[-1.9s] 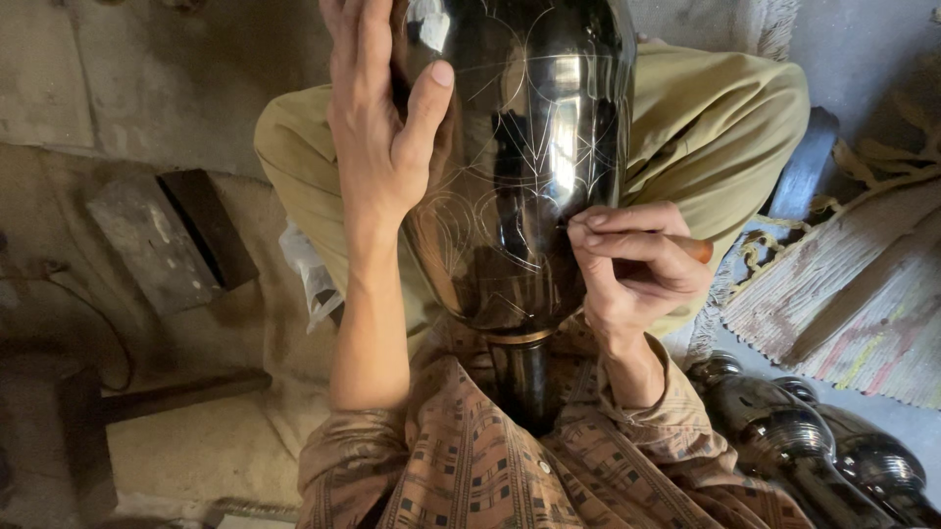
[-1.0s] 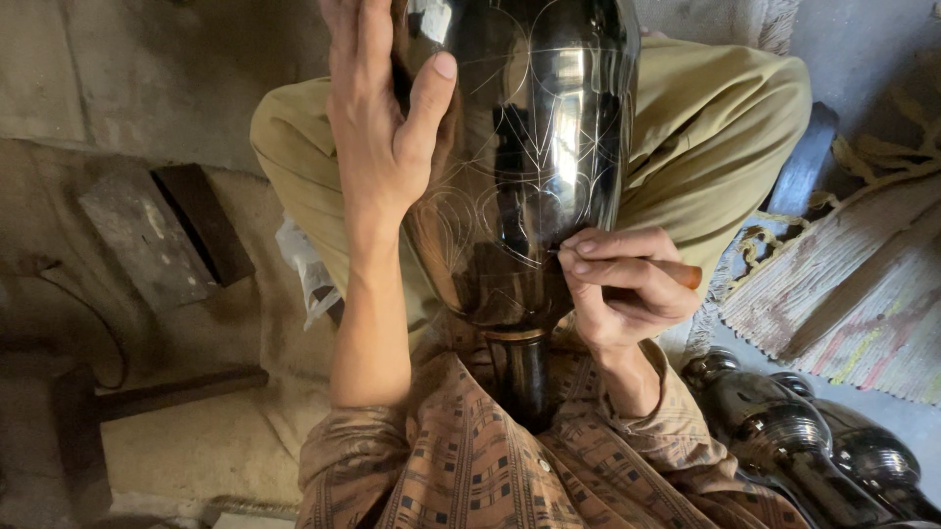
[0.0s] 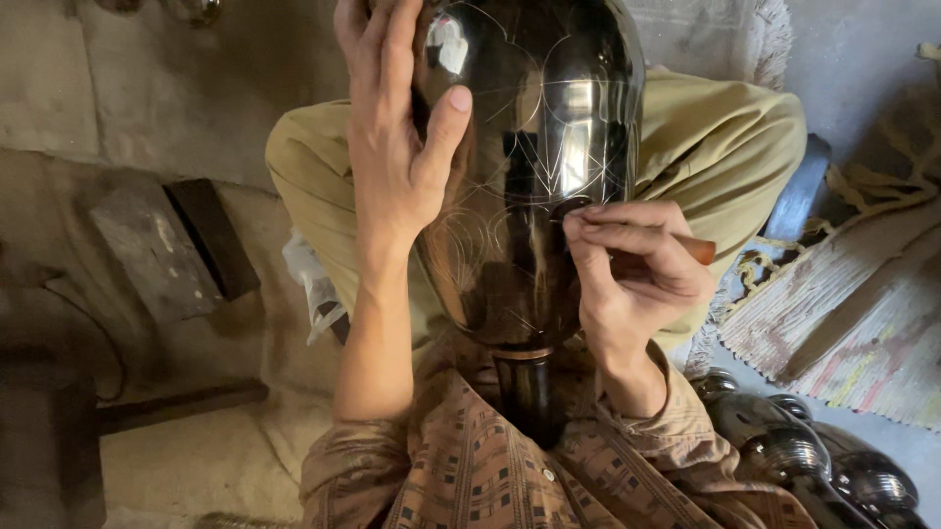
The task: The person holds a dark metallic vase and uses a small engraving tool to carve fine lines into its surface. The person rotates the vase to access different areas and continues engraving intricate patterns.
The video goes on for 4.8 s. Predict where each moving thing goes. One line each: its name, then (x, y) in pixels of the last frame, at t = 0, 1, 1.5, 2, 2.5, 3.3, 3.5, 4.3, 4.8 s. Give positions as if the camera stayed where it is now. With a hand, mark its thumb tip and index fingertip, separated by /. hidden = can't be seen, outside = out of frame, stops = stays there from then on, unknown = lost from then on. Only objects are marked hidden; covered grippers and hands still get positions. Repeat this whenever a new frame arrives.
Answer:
engraving tool with orange handle: (641, 237) (626, 249) (624, 249) (622, 246) (623, 241) (623, 247) (625, 250) (631, 257) (638, 183)
left hand: (464, 95)/(407, 4) (462, 98)/(400, 16) (462, 99)/(401, 20) (462, 100)/(394, 20) (461, 96)/(396, 25) (455, 96)/(419, 51) (453, 95)/(418, 46) (458, 95)/(420, 44) (452, 91)/(383, 17)
right hand: (574, 220)/(588, 229) (557, 236)/(570, 244) (556, 238)/(569, 247) (557, 244)/(568, 250) (557, 241)/(567, 249) (569, 258)/(570, 262) (569, 258)/(571, 263) (584, 274)/(584, 281) (583, 212)/(586, 216)

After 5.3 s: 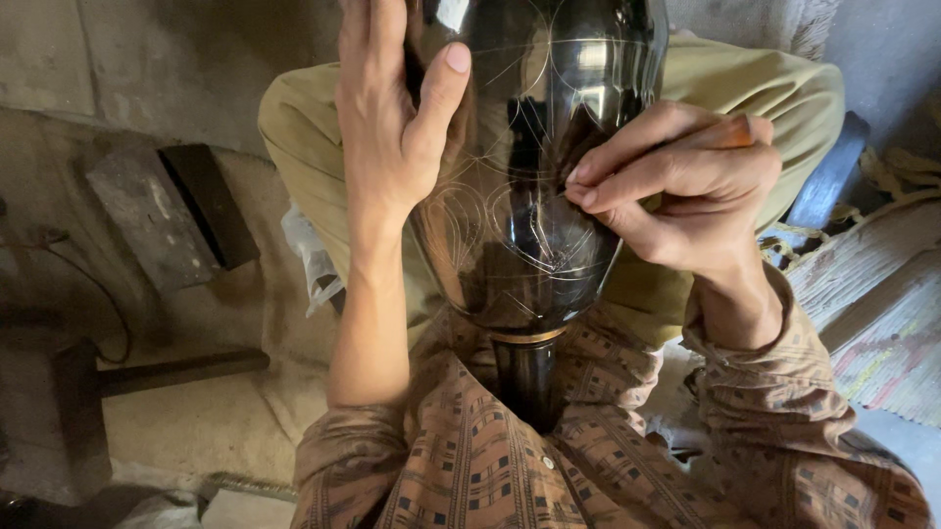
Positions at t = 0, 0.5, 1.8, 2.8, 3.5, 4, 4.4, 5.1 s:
engraving tool with orange handle: (660, 159) (662, 163) (671, 204) (664, 238) (657, 252) (654, 255) (648, 262) (639, 274)
right hand: (595, 189)/(599, 197) (593, 190)/(597, 198) (603, 207)/(613, 215) (593, 226)/(609, 241) (588, 233)/(606, 251) (589, 236)/(603, 253) (580, 244)/(598, 262) (572, 260)/(586, 278)

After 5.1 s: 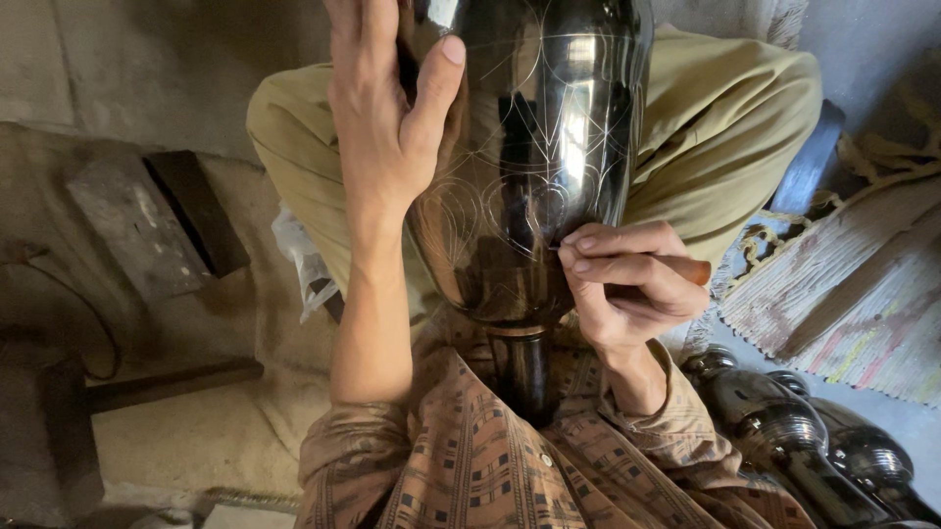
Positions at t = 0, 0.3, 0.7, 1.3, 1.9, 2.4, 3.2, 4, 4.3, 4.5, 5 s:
large dark engraved metal vase: (523, 138) (522, 134) (523, 138) (510, 134) (516, 141) (537, 139) (593, 109) (589, 88) stops
engraving tool with orange handle: (635, 260) (638, 249) (661, 242) (619, 195) (598, 333) (657, 313) (698, 223) (699, 216) (698, 215) (695, 217) (689, 217)
left hand: (454, 51)/outside (451, 45)/outside (449, 51)/outside (449, 46)/outside (448, 51)/outside (478, 81)/outside (529, 108)/(445, 23) (525, 104)/(440, 18) stops
right hand: (568, 250)/(583, 267) (575, 237)/(595, 254) (613, 246)/(630, 256) (558, 189)/(573, 184) (489, 364)/(537, 307) (568, 348)/(616, 311) (656, 207)/(700, 185) (646, 193)/(665, 188) (645, 192)/(662, 189) (642, 195)/(659, 193) (629, 195)/(648, 196)

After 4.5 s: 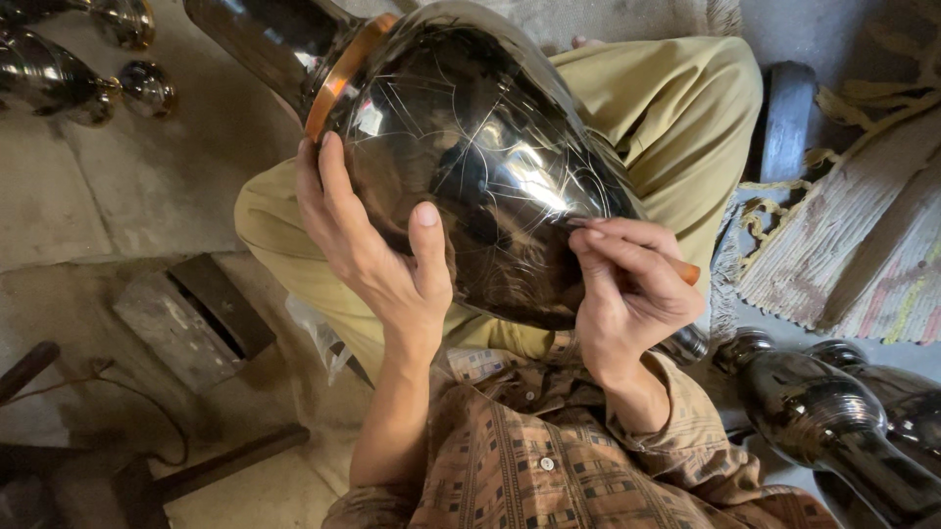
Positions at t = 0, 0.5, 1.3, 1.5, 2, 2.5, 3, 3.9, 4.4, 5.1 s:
engraving tool with orange handle: (635, 250) (629, 251) (624, 252) (625, 249) (654, 195) (652, 194) (652, 192) (648, 193) (644, 199) (644, 202)
right hand: (581, 236)/(592, 235) (568, 239)/(582, 241) (563, 242)/(574, 248) (564, 243)/(575, 246) (605, 190)/(615, 183) (603, 187)/(614, 179) (598, 189)/(608, 182) (592, 189)/(600, 185) (586, 203)/(597, 199) (585, 202)/(593, 201)

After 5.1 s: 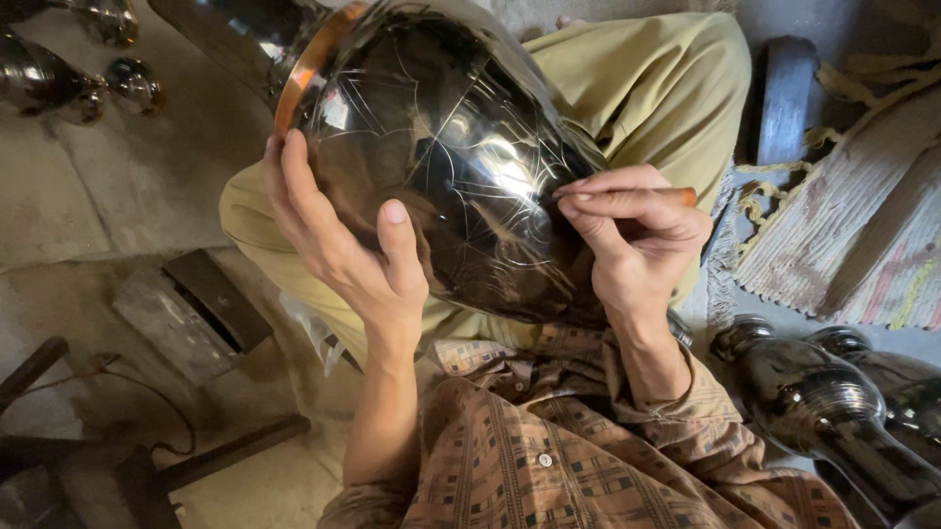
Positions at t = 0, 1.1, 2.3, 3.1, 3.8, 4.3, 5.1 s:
large dark engraved metal vase: (453, 157) (480, 212) (473, 184) (463, 177) (450, 198) (434, 223) (430, 218)
engraving tool with orange handle: (626, 195) (634, 313) (631, 304) (624, 342) (563, 246) (564, 251) (557, 256)
left hand: (393, 202)/(296, 146) (378, 199)/(320, 121) (476, 378)/(473, 373) (550, 392)/(555, 344) (454, 375)/(364, 334) (415, 142)/(339, 51) (420, 142)/(339, 73)
right hand: (568, 197)/(575, 197) (581, 356)/(604, 315) (600, 361)/(594, 338) (576, 352)/(567, 340) (504, 245)/(512, 234) (503, 247)/(507, 246) (498, 250)/(502, 251)

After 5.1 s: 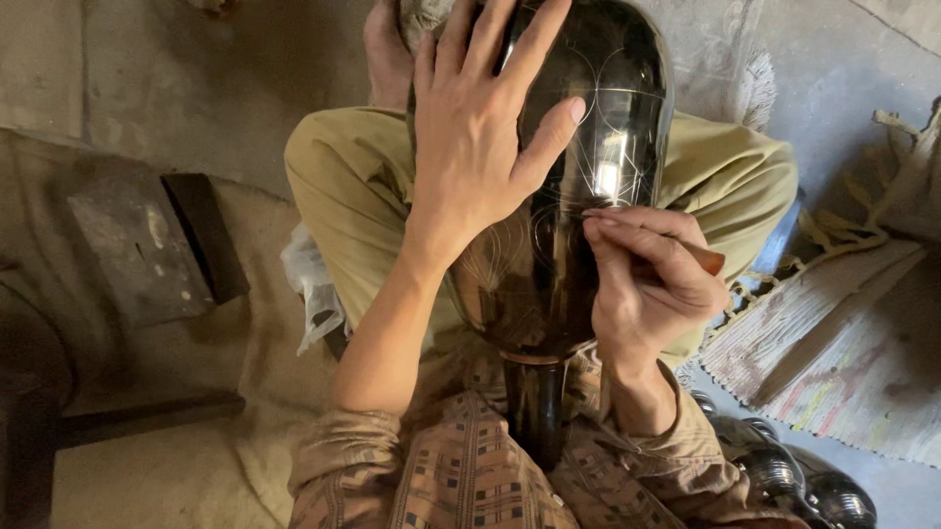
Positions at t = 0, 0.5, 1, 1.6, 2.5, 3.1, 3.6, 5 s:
large dark engraved metal vase: (545, 172) (539, 173) (535, 172) (534, 174) (536, 177) (538, 180) (539, 178) (564, 181)
engraving tool with orange handle: (656, 240) (650, 240) (644, 238) (637, 234) (637, 231) (643, 234) (648, 239) (680, 174)
left hand: (573, 101)/(552, 6) (574, 101)/outside (569, 98)/outside (569, 99)/(538, 4) (566, 101)/(538, 15) (563, 111)/(537, 26) (557, 109)/(532, 44) (563, 107)/(548, 12)
right hand: (592, 224)/(607, 221) (588, 225)/(596, 227) (583, 232)/(588, 235) (586, 238)/(586, 243) (586, 243)/(588, 252) (604, 255)/(598, 267) (604, 265)/(604, 275) (625, 198)/(631, 199)

